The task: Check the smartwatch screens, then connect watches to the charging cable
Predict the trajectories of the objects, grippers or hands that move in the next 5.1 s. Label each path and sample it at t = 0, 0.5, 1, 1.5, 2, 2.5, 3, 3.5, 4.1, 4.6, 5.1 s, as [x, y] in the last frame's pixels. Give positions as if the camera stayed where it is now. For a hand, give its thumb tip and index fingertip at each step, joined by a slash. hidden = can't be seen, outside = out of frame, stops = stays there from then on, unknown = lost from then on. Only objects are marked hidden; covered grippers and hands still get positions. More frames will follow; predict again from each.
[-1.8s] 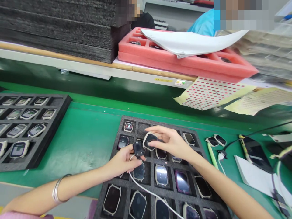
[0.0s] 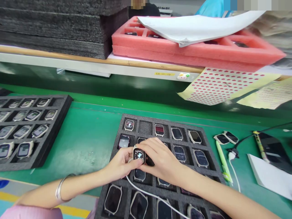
black charging dock with white cable: hidden hidden hidden [143, 155] [155, 157] hidden hidden hidden hidden [157, 165] [174, 166]
silver smartwatch: [139, 155] [139, 156] [140, 154] [145, 129] stops
silver smartwatch: [159, 130] [159, 130] [159, 130] [161, 130] [166, 134] [154, 158] [154, 161] [155, 163] [154, 161] [161, 134] [161, 131]
silver smartwatch: [177, 133] [177, 133] [177, 133] [177, 133] [177, 133] [177, 133] [177, 133] [177, 133] [177, 133] [181, 137] [185, 141]
left hand: [148, 159]/[142, 160] [147, 161]/[144, 159] [147, 162]/[145, 157] [149, 169]/[148, 159] [167, 174]/[162, 163] [164, 163]/[162, 161] [165, 167]/[160, 165] [166, 168]/[161, 166] [164, 168]/[160, 165] [167, 179]/[162, 170] [188, 184]/[177, 173]
right hand: [137, 163]/[136, 149] [137, 163]/[136, 149] [139, 162]/[137, 148] [158, 134]/[154, 126] [166, 143]/[163, 132] [160, 167]/[153, 152] [157, 170]/[152, 153] [157, 173]/[151, 154] [158, 173]/[153, 154] [173, 141]/[170, 129] [185, 146]/[182, 137]

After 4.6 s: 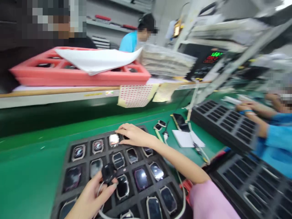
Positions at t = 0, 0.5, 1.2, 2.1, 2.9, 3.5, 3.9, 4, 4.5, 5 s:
black charging dock with white cable: [109, 173] [123, 165] [120, 162] hidden hidden hidden hidden [117, 165] [120, 162] [120, 162]
silver smartwatch: [128, 136] [131, 137] [126, 137] [117, 161] [118, 166] [119, 166] [119, 166] [122, 161] [129, 135] [129, 135]
silver smartwatch: [138, 131] [138, 131] [138, 131] [138, 131] [138, 131] [138, 131] [138, 131] [138, 131] [140, 132] [132, 151]
left hand: [116, 182]/[116, 175] [132, 174]/[129, 169] [128, 171]/[126, 165] [122, 163]/[121, 166] [123, 167]/[121, 169] [123, 167]/[121, 170] [124, 167]/[123, 168] [127, 171]/[125, 166] [128, 172]/[127, 166] [128, 177]/[126, 166]
right hand: [121, 142]/[117, 133] [130, 142]/[127, 135] [124, 146]/[120, 135] [118, 169]/[110, 160] [118, 176]/[111, 160] [119, 175]/[111, 159] [120, 174]/[113, 159] [122, 165]/[116, 151] [140, 135]/[135, 131] [133, 157]/[128, 145]

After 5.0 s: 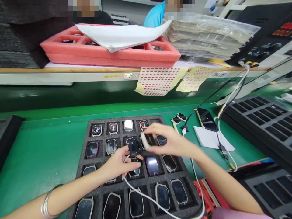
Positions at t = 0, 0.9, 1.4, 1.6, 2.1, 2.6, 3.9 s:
black charging dock with white cable: [134, 148] hidden hidden hidden hidden hidden [136, 155]
silver smartwatch: [147, 141] [134, 147] [132, 150] [132, 152] [133, 154] [133, 155] [156, 124]
left hand: [142, 163]/[140, 154] [138, 151]/[136, 154] [139, 151]/[133, 156] [139, 153]/[134, 156] [139, 156]/[137, 159] [140, 156]/[138, 158] [144, 167]/[142, 160]
right hand: [149, 146]/[144, 134] [135, 154]/[129, 141] [133, 158]/[128, 143] [133, 160]/[128, 146] [132, 165]/[129, 148] [133, 165]/[130, 149] [167, 149]/[161, 138]

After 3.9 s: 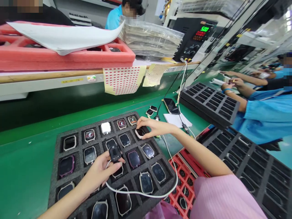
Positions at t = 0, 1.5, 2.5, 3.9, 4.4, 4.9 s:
silver smartwatch: [142, 131] [113, 155] [128, 141] [138, 131] stops
silver smartwatch: [125, 140] [125, 140] [125, 140] [114, 150] [114, 154] [114, 155]
left hand: [123, 161]/[122, 156] [118, 154]/[117, 157] [124, 168]/[123, 155] [118, 152]/[119, 155] [117, 155]/[116, 158] [119, 155]/[118, 158]
right hand: [143, 138]/[136, 130] [115, 161]/[108, 147] [129, 146]/[124, 134] [114, 156]/[108, 148] [114, 160]/[108, 149] [113, 164]/[109, 150]

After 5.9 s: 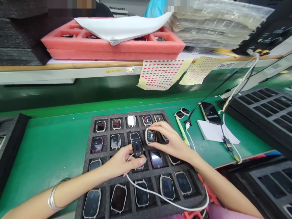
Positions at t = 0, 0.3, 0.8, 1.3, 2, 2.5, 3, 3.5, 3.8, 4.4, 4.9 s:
black charging dock with white cable: [138, 148] [131, 157] [128, 150] hidden hidden [125, 155] [114, 158] hidden hidden hidden [114, 148]
silver smartwatch: [135, 137] [135, 137] [139, 135] [124, 149] [126, 154] [132, 138] [127, 137] [119, 136] stops
silver smartwatch: [115, 142] [115, 142] [115, 142] [115, 142] [115, 142] [115, 142] [115, 139] [114, 156] [110, 155] [113, 149] [118, 135]
left hand: [146, 160]/[146, 154] [137, 166]/[139, 162] [135, 162]/[135, 155] [132, 151]/[130, 157] [133, 156]/[132, 157] [131, 167]/[133, 159] [119, 170]/[121, 160] [119, 168]/[121, 155] [116, 158]/[117, 157] [118, 149]/[117, 151] [122, 156]/[122, 147]
right hand: [150, 144]/[147, 132] [146, 141]/[140, 133] [139, 144]/[134, 132] [127, 157]/[121, 145] [128, 166]/[122, 145] [135, 144]/[131, 132] [115, 142]/[113, 138] [119, 161]/[109, 152] [112, 162]/[105, 151] [116, 156]/[107, 144] [118, 144]/[113, 133]

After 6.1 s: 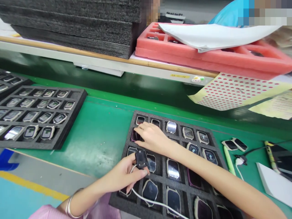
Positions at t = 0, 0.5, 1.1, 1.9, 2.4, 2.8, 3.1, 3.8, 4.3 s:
black charging dock with white cable: [141, 159] hidden hidden hidden hidden hidden hidden [146, 163] [133, 148]
purple smartwatch: [136, 135] [138, 158] [140, 159] [147, 157] [143, 153] [143, 155] [142, 156] [113, 135] [113, 135]
silver smartwatch: [131, 152] [131, 152] [131, 152] [131, 152] [131, 152] [131, 152] [131, 152] [131, 152] [141, 143]
dark foam tray of smartwatches: [173, 167] [173, 167] [172, 167] [175, 153] stops
left hand: [148, 171]/[147, 166] [147, 162]/[146, 158] [147, 162]/[145, 165] [154, 161]/[152, 160] [150, 156]/[147, 162] [151, 161]/[147, 162] [156, 175]/[150, 156] [155, 180]/[152, 169] [144, 160]/[141, 150]
right hand: [138, 139]/[136, 132] [145, 163]/[138, 154] outside/[158, 203] [148, 168]/[144, 149] [144, 164]/[141, 145] [143, 168]/[140, 146] [145, 163]/[139, 147] [126, 140]/[127, 135] [141, 145]/[136, 138]

